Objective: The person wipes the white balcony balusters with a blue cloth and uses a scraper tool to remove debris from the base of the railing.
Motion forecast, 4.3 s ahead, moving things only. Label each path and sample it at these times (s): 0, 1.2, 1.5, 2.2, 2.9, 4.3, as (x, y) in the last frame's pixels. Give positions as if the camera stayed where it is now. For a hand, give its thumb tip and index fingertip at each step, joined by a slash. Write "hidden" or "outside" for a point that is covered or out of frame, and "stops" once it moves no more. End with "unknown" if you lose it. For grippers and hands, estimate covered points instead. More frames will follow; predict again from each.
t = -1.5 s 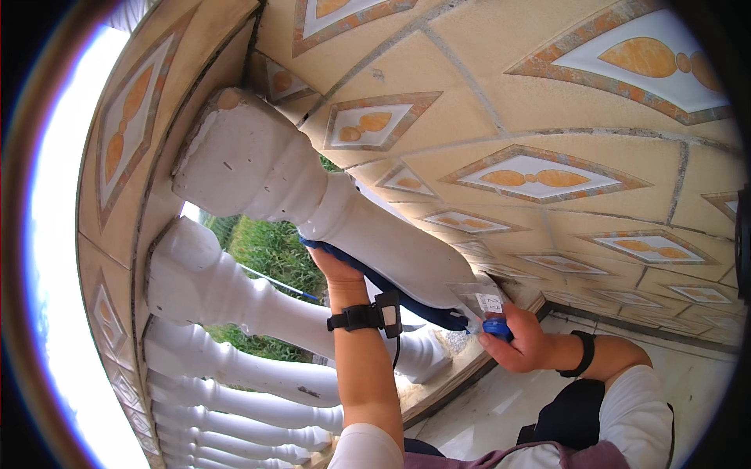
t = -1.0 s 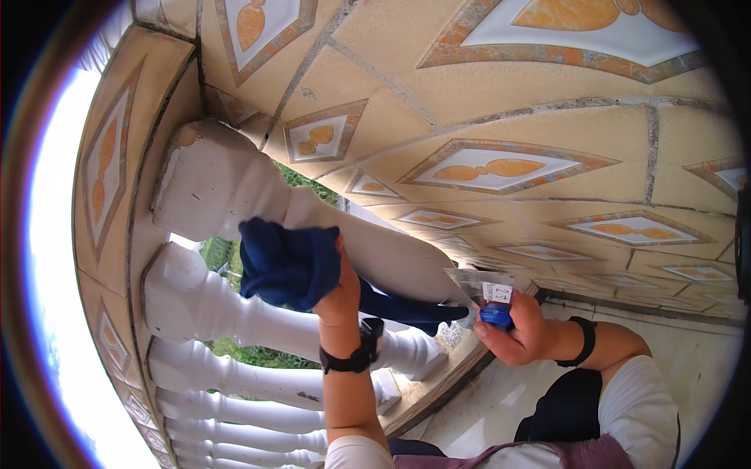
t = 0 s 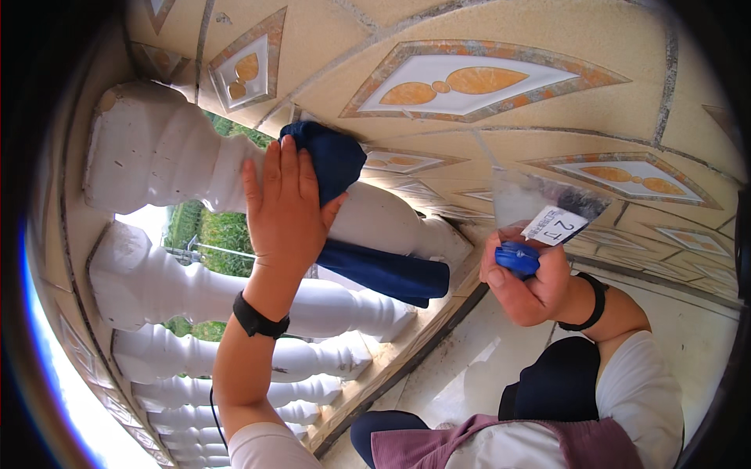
blue cloth: (332, 176) (432, 287) (503, 358) (433, 397) (434, 330) (447, 289)
blue-handled metal scraper: (530, 237) (482, 258) (477, 258) (493, 347) (511, 367) (511, 367)
left hand: (327, 196)/(301, 153) (438, 296)/(439, 282) (501, 341)/(508, 330) (438, 385)/(440, 375) (406, 375)/(410, 349) (382, 375)/(389, 369)
right hand: (493, 272)/(496, 239) (482, 277)/(481, 258) (480, 268)/(481, 252) (517, 352)/(498, 341) (452, 328)/(444, 287) (427, 273)/(417, 263)

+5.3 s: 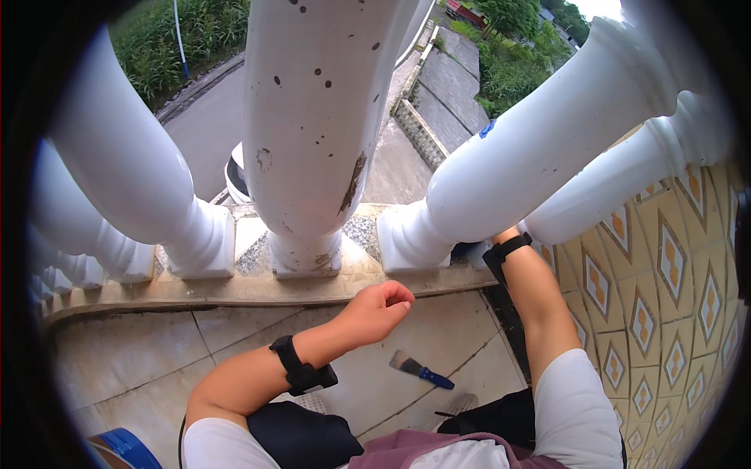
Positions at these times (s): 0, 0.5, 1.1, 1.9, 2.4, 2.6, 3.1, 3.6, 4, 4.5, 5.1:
blue cloth: (466, 251) (457, 279) (489, 304) (472, 260) stops
blue-handled metal scraper: (422, 372) (422, 372) (422, 372) (424, 373) (436, 361) (455, 327) (409, 262) (379, 268) (369, 271) (369, 249) (371, 240)
left hand: (408, 309)/(410, 306) (399, 272)/(393, 249) (400, 257)/(391, 232) (387, 254)/(382, 228) (404, 271)/(408, 252) (439, 325)/(444, 313) (400, 263)/(401, 240) (398, 268)/(385, 249) (398, 261)/(395, 242) (397, 248)/(387, 228) (390, 246)/(386, 227)
right hand: (465, 204)/(462, 186) (467, 259)/(461, 235) (507, 302)/(498, 287) (435, 383)/(438, 371) (452, 379)/(445, 360) (482, 363)/(474, 323) (408, 338)/(400, 276) (359, 286)/(365, 262) (352, 263)/(363, 246) (351, 258)/(360, 246) (356, 250)/(364, 238)

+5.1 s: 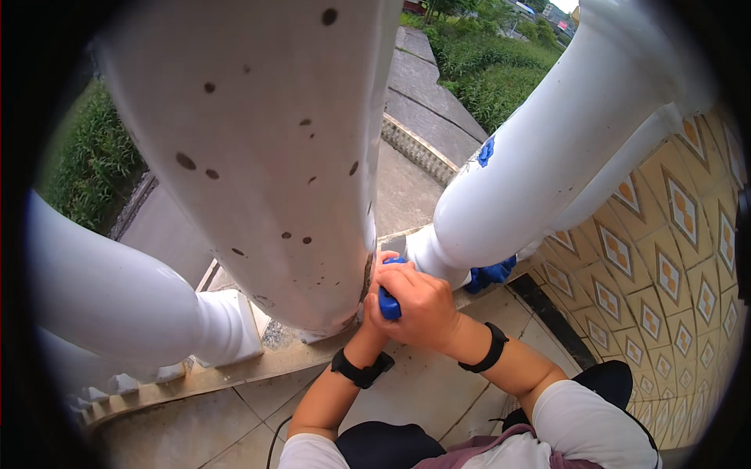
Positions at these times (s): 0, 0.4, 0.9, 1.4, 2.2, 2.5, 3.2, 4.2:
blue-handled metal scraper: (391, 279) (441, 302) (389, 359) (378, 354) (380, 357) (374, 360) stops
left hand: (411, 278)/(402, 261) (436, 313)/(435, 285) (393, 370)/(382, 370) (373, 355)/(376, 359) (376, 349)/(378, 349) (370, 351)/(373, 361) (364, 346)/(367, 363) (362, 344)/(362, 364)
right hand: (381, 299)/(385, 285) (471, 348)/(465, 322) (392, 382)/(394, 372) (379, 375)/(384, 363) (386, 381)/(380, 383) (381, 380)/(376, 385) (377, 370)/(373, 378) (376, 371)/(369, 381)

